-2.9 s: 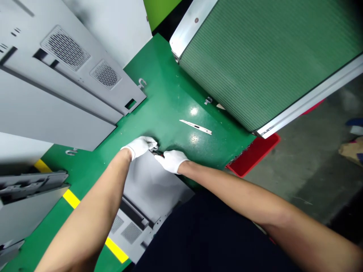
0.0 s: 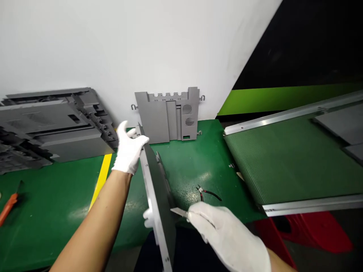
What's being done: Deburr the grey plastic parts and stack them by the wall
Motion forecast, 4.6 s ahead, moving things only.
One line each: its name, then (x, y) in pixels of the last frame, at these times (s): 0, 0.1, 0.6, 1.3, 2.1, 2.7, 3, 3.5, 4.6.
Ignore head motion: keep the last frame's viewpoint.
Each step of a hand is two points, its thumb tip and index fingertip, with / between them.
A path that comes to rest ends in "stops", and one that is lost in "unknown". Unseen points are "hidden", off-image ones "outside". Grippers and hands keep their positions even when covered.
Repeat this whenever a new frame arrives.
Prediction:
grey plastic panel: (159, 204) (159, 202) (154, 201) (157, 199) (158, 196) (149, 188) (145, 183) (148, 183) (152, 185)
white utility knife: (184, 215) (176, 226) (174, 228) (180, 231) (183, 240) (160, 147) (151, 138) (153, 137) (157, 139)
left hand: (147, 139)/(131, 124) (148, 140)/(142, 126) (145, 142)/(147, 129) (148, 141)/(150, 128) (151, 141)/(153, 128) (138, 122)/(145, 126) (136, 121)/(141, 128) (139, 121)/(144, 128) (143, 122)/(147, 129)
right hand: (190, 213)/(201, 236) (179, 221)/(195, 244) (170, 230)/(191, 243) (182, 230)/(200, 238) (187, 237)/(206, 246) (158, 147)/(169, 160) (144, 137)/(165, 140) (146, 136)/(168, 139) (154, 139)/(169, 141)

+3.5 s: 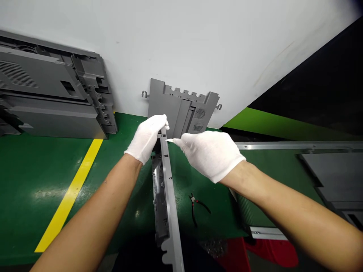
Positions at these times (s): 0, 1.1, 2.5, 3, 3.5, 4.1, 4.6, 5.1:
grey plastic panel: (166, 200) (169, 203) (165, 206) (145, 204) (115, 201) (131, 207) (140, 215) (152, 227)
white utility knife: (175, 141) (178, 144) (174, 144) (204, 201) (207, 243) (207, 246) (214, 236) (219, 240)
left hand: (167, 118)/(169, 129) (171, 121)/(172, 130) (165, 119)/(168, 129) (142, 122)/(144, 125) (123, 160)/(110, 160) (170, 163)/(160, 163) unknown
right hand: (174, 141)/(191, 147) (181, 146)/(193, 151) (178, 139)/(193, 155) (188, 184)/(197, 191) (200, 230)/(202, 241) (204, 238)/(202, 251) (209, 212)/(206, 220) (215, 208)/(208, 217)

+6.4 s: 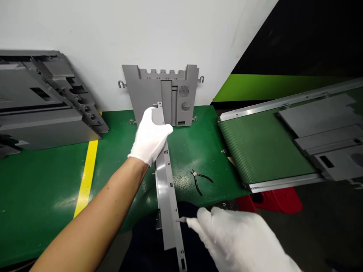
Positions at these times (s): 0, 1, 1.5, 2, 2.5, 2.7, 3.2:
grey plastic panel: (167, 189) (171, 187) (171, 189) (170, 188) (164, 178) stops
white utility knife: (187, 221) (191, 223) (193, 224) (185, 179) (179, 140) (168, 116) (168, 114)
left hand: (169, 129)/(164, 114) (173, 132)/(167, 113) (172, 132)/(166, 112) (171, 132)/(164, 112) (166, 98)/(169, 111) (163, 94)/(169, 109) (163, 95)/(168, 110)

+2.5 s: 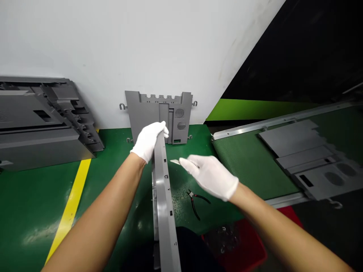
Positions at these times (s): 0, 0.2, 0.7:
white utility knife: (179, 162) (168, 139) (169, 137)
right hand: (182, 160)/(194, 175) (169, 137)/(180, 148) (167, 137)/(182, 143)

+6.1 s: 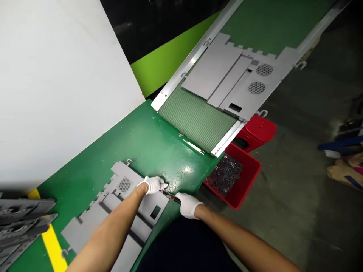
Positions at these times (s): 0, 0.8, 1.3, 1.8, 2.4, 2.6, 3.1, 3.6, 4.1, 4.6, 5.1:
grey plastic panel: (116, 219) (118, 216) (117, 217) (116, 216) (115, 219) (113, 219) (131, 208) (121, 215) (121, 209) (118, 209) (117, 208)
red and black side cutters: (174, 198) (172, 198) (170, 197) (170, 193) (170, 194) (175, 190) (189, 195) (153, 178) (134, 169) stops
left hand: (168, 186)/(161, 191) (167, 185)/(161, 191) (169, 185)/(161, 190) (168, 184)/(161, 189) (165, 188)/(162, 189) (164, 179)/(162, 181) (144, 152)/(140, 152) (137, 161)/(131, 166) (133, 161)/(132, 166) (131, 161)/(131, 166) (131, 162)/(129, 166)
right hand: (182, 209)/(177, 204) (179, 208)/(176, 204) (173, 203)/(176, 202) (178, 202)/(179, 200) (177, 201)/(178, 199) (180, 196)/(182, 195) (187, 200)/(190, 205) (147, 179)/(156, 186) (128, 170)/(140, 177) stops

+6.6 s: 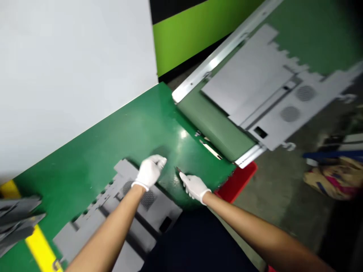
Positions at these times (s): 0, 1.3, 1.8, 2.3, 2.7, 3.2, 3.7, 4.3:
grey plastic panel: (119, 223) (153, 229) (164, 224) (171, 219) (174, 218) (168, 219) (169, 221) (170, 223)
red and black side cutters: (180, 175) (214, 207) (203, 198) (201, 196) (201, 196) (200, 194) stops
left hand: (168, 160)/(167, 164) (115, 224)/(115, 229) (205, 187)/(195, 192) (204, 186)/(196, 191) (205, 186)/(196, 192) (201, 186)/(192, 190) (203, 186)/(192, 188) (206, 185)/(192, 187)
right hand: (181, 173)/(183, 187) (214, 207)/(216, 216) (204, 201)/(205, 203) (203, 201)/(205, 204) (202, 201)/(204, 203) (201, 199)/(202, 201) stops

